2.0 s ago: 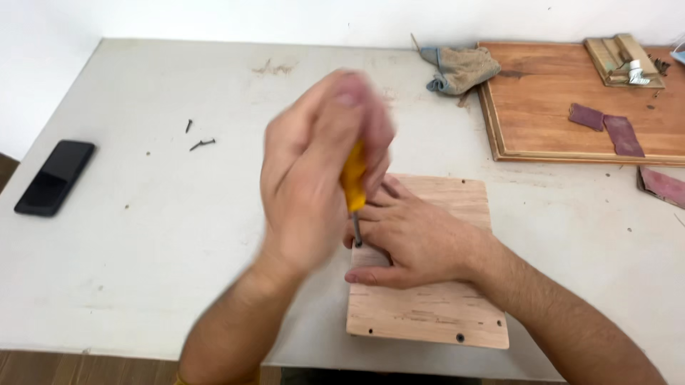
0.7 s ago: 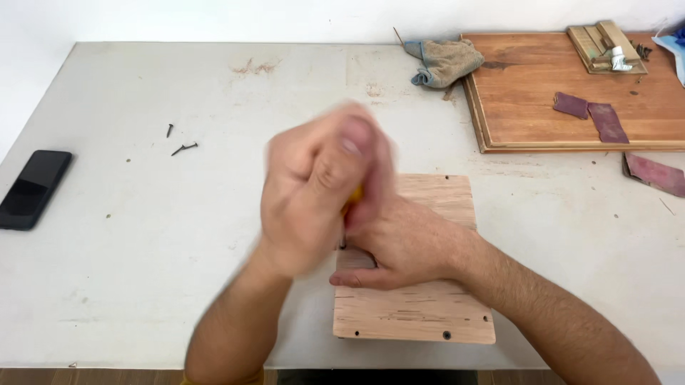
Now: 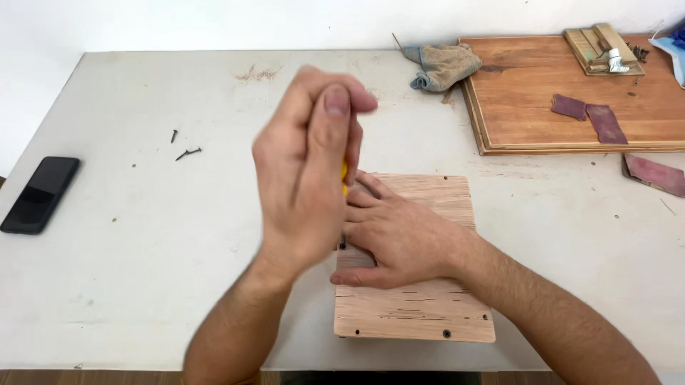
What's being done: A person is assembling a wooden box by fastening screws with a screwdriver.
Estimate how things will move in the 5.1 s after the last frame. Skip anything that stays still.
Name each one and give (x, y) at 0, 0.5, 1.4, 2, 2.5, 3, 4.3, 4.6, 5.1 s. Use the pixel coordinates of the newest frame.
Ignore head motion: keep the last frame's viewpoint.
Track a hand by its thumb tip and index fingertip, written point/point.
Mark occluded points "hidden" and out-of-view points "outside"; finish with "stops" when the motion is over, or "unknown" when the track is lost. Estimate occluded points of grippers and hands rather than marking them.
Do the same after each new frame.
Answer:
yellow-handled screwdriver: (345, 184) (348, 193) (356, 213) (605, 213) (585, 188) (629, 217) hidden (594, 236) (611, 226)
black screw: (342, 247) (339, 246) hidden hidden hidden (368, 246) stops
black screw: hidden hidden hidden (599, 265) (594, 249) hidden hidden (586, 256) (607, 258)
left hand: (350, 92)/(384, 109) (305, 81)/(329, 158) (397, 187)/(346, 222) outside/(611, 171) (672, 93)/(594, 172) outside/(678, 166) outside outside outside/(598, 256)
right hand: (333, 281)/(343, 248) (305, 281)/(325, 246) (337, 280)/(343, 261) (500, 218)/(472, 210) (487, 217)/(473, 226) (484, 225)/(479, 223) (515, 238)/(543, 233) (510, 240)/(516, 230) (501, 240)/(476, 245)

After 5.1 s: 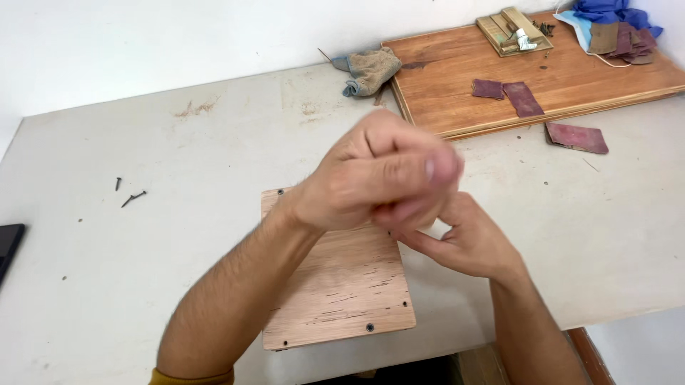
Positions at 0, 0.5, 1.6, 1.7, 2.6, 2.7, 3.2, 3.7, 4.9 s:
yellow-handled screwdriver: (398, 204) (402, 194) (395, 200) (402, 172) (375, 184) (372, 186) (396, 173) (372, 170) hidden
left hand: (459, 195)/(399, 231) (473, 145)/(443, 211) (472, 158)/(423, 201) (445, 101)/(451, 160) (376, 94)/(380, 145) (422, 149)/(455, 149) (460, 131)/(476, 188) (346, 78)/(374, 138) (423, 97)/(433, 145)
right hand: (402, 228)/(383, 236) (392, 225)/(406, 232) (384, 241)/(395, 250) (382, 250)/(380, 208) (385, 254)/(376, 205) (383, 253)/(378, 236) (383, 254)/(372, 225) (383, 247)/(373, 215) (384, 251)/(377, 222)

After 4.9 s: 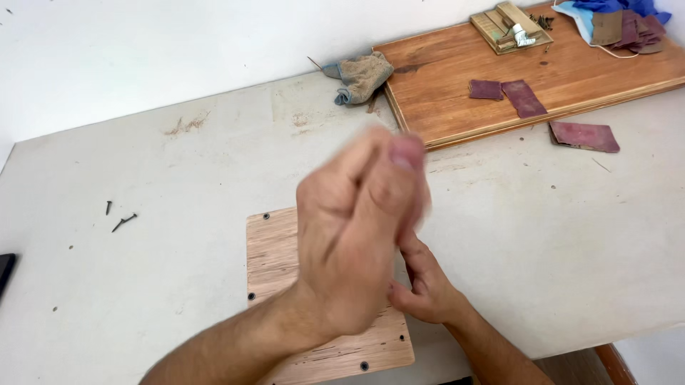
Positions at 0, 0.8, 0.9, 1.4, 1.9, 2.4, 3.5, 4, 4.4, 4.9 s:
yellow-handled screwdriver: hidden (386, 215) (390, 217) (407, 223) (353, 277) outside (239, 285) stops
black screw: (118, 226) (118, 226) (118, 226) (118, 226) (118, 226) (118, 226) (118, 226) (118, 226) (133, 231) (162, 240)
left hand: (398, 132)/(418, 181) (375, 114)/(382, 171) (447, 265)/(410, 312) (487, 177)/(457, 243) (352, 224)/(369, 293) outside (245, 244)/(263, 213) (174, 217)/(185, 229) (118, 231)/(114, 223) (120, 227)/(132, 228)
right hand: (382, 278)/(373, 246) (384, 281)/(375, 255) (380, 276)/(367, 270) (383, 274)/(374, 227) (381, 270)/(366, 226) (379, 361)/(364, 358) (375, 209)/(359, 188) (402, 188)/(383, 180) (398, 190)/(393, 190) (396, 188)/(391, 191)

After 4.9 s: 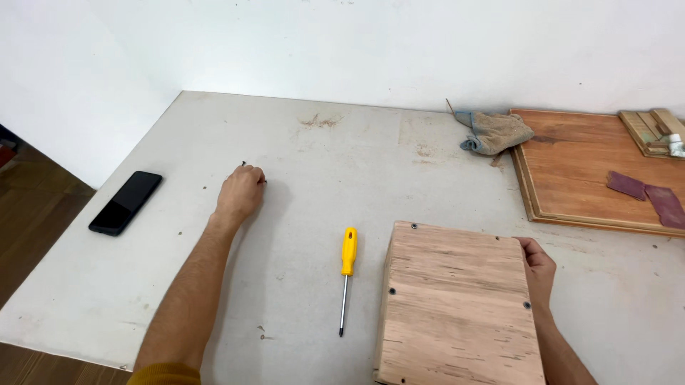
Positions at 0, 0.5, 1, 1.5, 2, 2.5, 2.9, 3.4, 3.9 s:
black screw: (332, 214) (427, 248) hidden hidden hidden hidden hidden hidden (401, 384)
black screw: (263, 182) (436, 249) (475, 278) (519, 311) (552, 373) outside outside hidden hidden
left hand: (251, 185)/(257, 190) (429, 250)/(447, 238) (504, 263)/(527, 264) (508, 307)/(516, 293) outside/(421, 384) (418, 384)/outside outside outside/(419, 382) outside/(413, 369)
right hand: (511, 245)/(504, 246) (468, 282)/(469, 253) (511, 267)/(505, 262) (511, 306)/(518, 299) (560, 376)/(557, 365) outside/(563, 374) outside/(549, 374) outside/(535, 384) outside/(532, 376)

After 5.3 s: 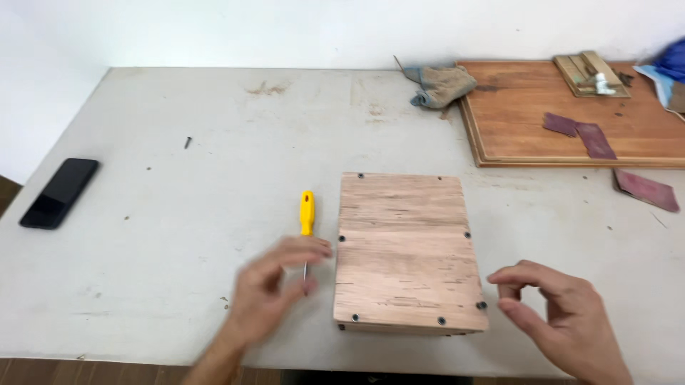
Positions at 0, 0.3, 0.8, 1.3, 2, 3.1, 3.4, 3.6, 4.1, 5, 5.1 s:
yellow-handled screwdriver: (307, 233) (307, 233) (307, 233) (307, 233) (307, 233) (307, 233) (309, 233) (300, 198) (507, 63) (526, 81) (530, 82)
black screw: (187, 142) (187, 142) (280, 145) (442, 151) (446, 173) hidden hidden hidden (440, 176) stops
left hand: (321, 286)/(328, 259) (173, 141)/(180, 137) (172, 141)/(181, 143) (434, 153)/(449, 143) (443, 163)/(446, 165) (330, 136)/(330, 130) (321, 204)/(301, 194) (307, 173)/(301, 164) (452, 49)/(433, 2) (499, 74)/(487, 39) (505, 76)/(498, 41)
right hand: (493, 300)/(486, 280) (472, 204)/(467, 193) (438, 177)/(429, 173) (464, 176)/(450, 170) (452, 178)/(438, 171) (444, 175)/(433, 166) (440, 171)/(431, 166) (433, 176)/(434, 168) (457, 163)/(442, 161) (448, 179)/(440, 167) (449, 180)/(440, 167)

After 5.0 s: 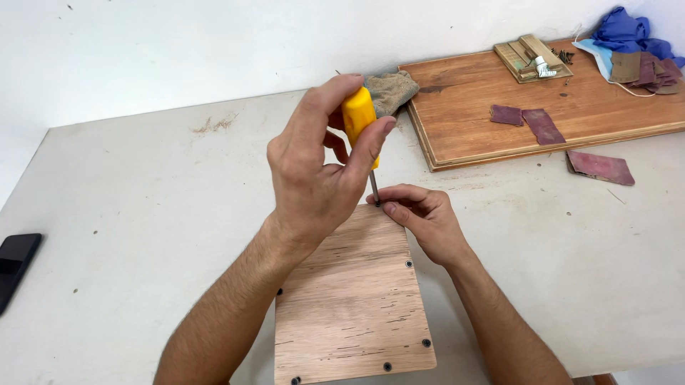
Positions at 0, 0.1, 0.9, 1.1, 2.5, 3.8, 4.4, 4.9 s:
yellow-handled screwdriver: (368, 150) (371, 151) (378, 146) (374, 148) (356, 142) (375, 202) outside outside
black screw: (379, 205) (379, 205) (378, 205) (377, 205) (378, 205) (380, 207) (364, 227) (364, 227)
black screw: (295, 381) (295, 381) (295, 381) (295, 381) (295, 381) (295, 381) outside hidden
left hand: (383, 116)/(355, 87) (388, 118)/(365, 89) (394, 92)/(392, 76) (372, 87)/(381, 52) (361, 26)/(382, 80) (366, 95)/(368, 99) outside outside
right hand: (387, 207)/(377, 195) (386, 208)/(377, 196) (388, 206)/(378, 196) (386, 207)/(377, 195) (387, 206)/(376, 195) (379, 206)/(374, 199) outside outside

